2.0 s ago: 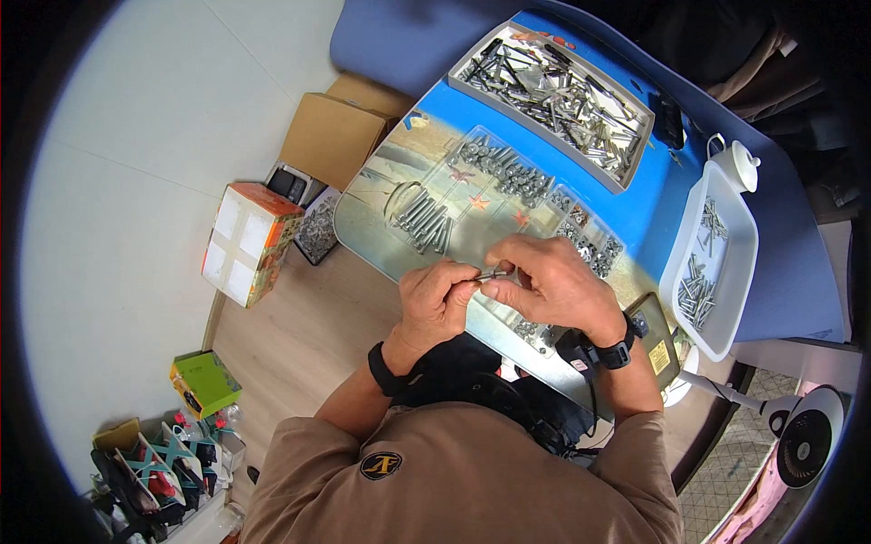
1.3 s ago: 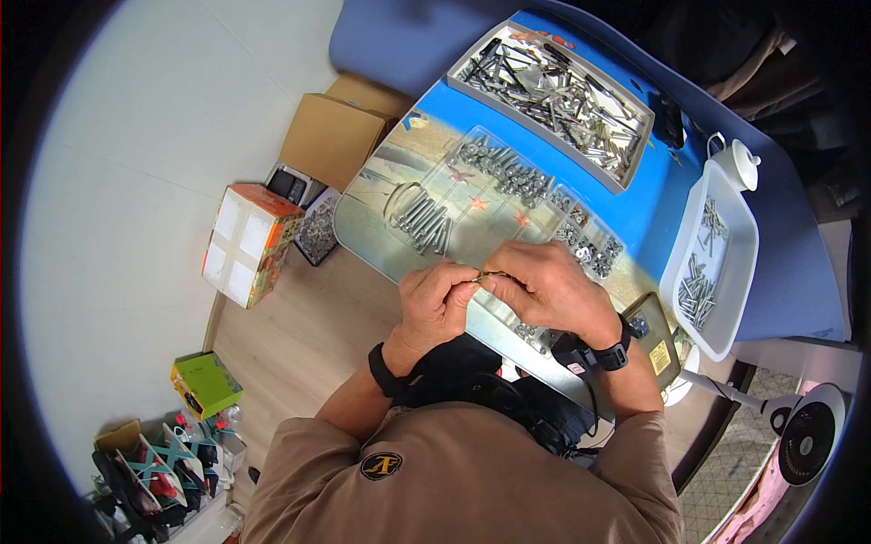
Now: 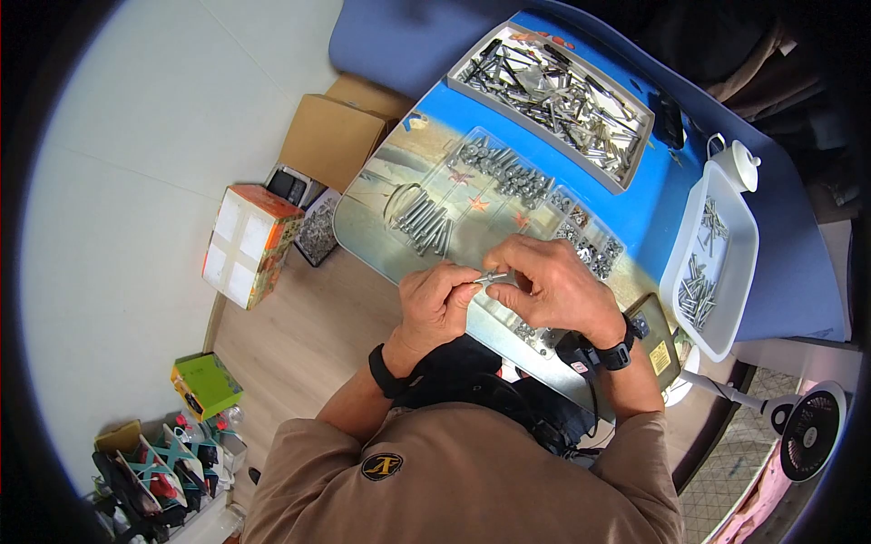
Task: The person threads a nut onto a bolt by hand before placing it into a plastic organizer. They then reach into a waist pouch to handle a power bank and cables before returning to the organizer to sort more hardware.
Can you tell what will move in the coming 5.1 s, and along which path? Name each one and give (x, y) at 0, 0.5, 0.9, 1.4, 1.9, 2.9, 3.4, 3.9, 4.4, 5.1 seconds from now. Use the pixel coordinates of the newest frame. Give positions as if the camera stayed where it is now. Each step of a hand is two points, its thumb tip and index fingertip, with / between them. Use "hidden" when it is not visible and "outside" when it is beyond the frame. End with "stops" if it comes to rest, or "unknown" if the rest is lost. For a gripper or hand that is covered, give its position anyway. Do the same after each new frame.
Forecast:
silver bolt: (487, 277) (488, 277) (487, 277) (479, 278) (478, 278) (543, 271) (563, 329) (557, 349) (558, 350) (571, 325)
left hand: (481, 283)/(471, 276) (481, 283)/(472, 276) (482, 283)/(474, 276) (481, 284)/(473, 277) (482, 284)/(475, 277) (286, 354)/(298, 271) (254, 416)/(325, 285) (229, 423)/(223, 388) (269, 444)/(211, 333) (319, 344)/(290, 350)
right hand: (489, 284)/(500, 277) (486, 284)/(495, 276) (488, 285)/(497, 278) (490, 289)/(497, 276) (488, 284)/(496, 271) (546, 288)/(546, 278) (572, 340)/(550, 344) (565, 361)/(547, 360) (564, 362)/(549, 356) (573, 339)/(559, 329)

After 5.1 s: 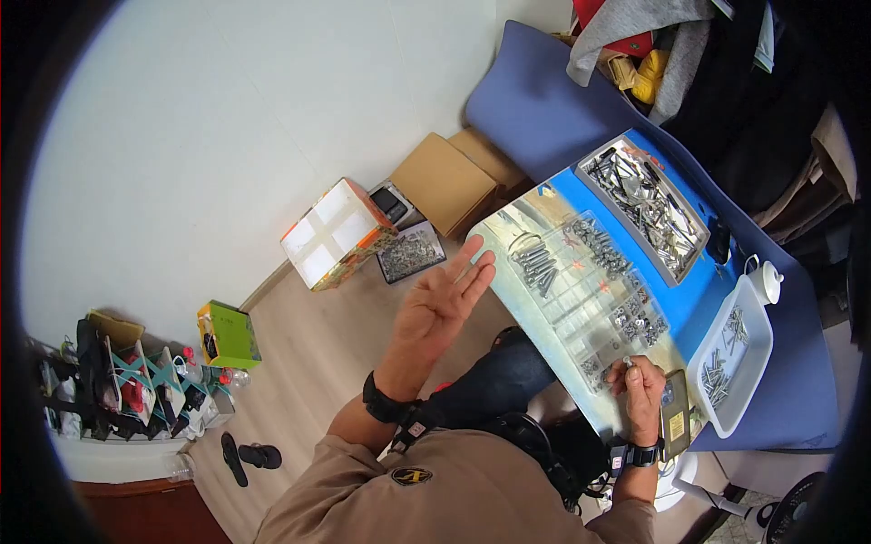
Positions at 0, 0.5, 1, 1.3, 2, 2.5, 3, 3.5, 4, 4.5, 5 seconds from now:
left hand: (457, 309)/(440, 300) (447, 290)/(421, 308) (433, 278)/(414, 302) (422, 278)/(404, 302) (405, 277)/(395, 299) (396, 282)/(387, 303) (396, 280)/(383, 300) (394, 284)/(381, 303) (401, 273)/(383, 297) stops

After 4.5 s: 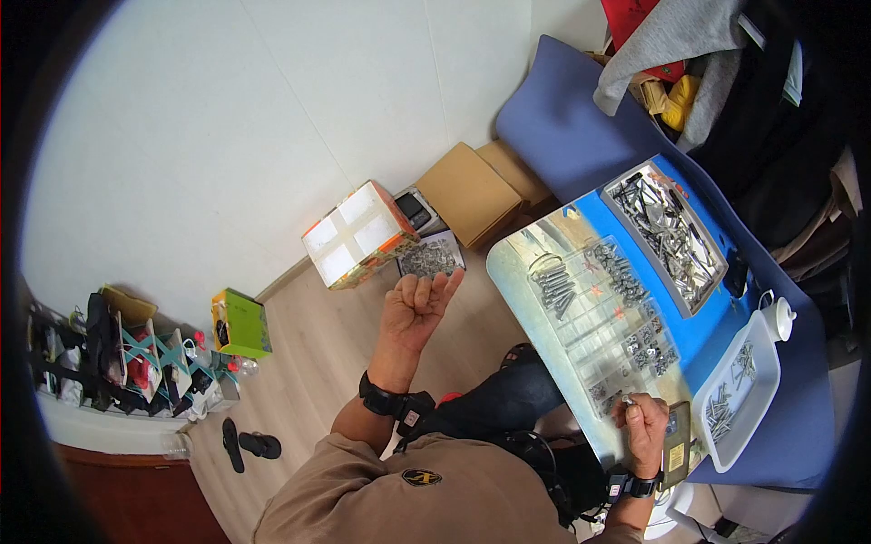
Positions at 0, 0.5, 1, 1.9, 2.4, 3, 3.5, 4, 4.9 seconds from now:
silver bolt: (627, 400) (627, 400) (625, 400) (624, 401) (622, 400) (622, 399) (620, 398) (619, 402) (607, 408)
left hand: (416, 285)/(400, 307) (422, 280)/(402, 307) (423, 285)/(402, 305) (432, 291)/(415, 302) (428, 287)/(411, 300) (425, 292)/(407, 299) (417, 294)/(400, 308) (386, 316)/(373, 319) (433, 350)/(415, 366)
right hand: (629, 406)/(620, 409) (627, 405)/(618, 409) (626, 405)/(618, 408) (626, 406)/(618, 409) (625, 406)/(617, 409) (623, 405)/(616, 408) (621, 406)/(615, 408) (620, 410)/(615, 407) (608, 420)/(609, 410)

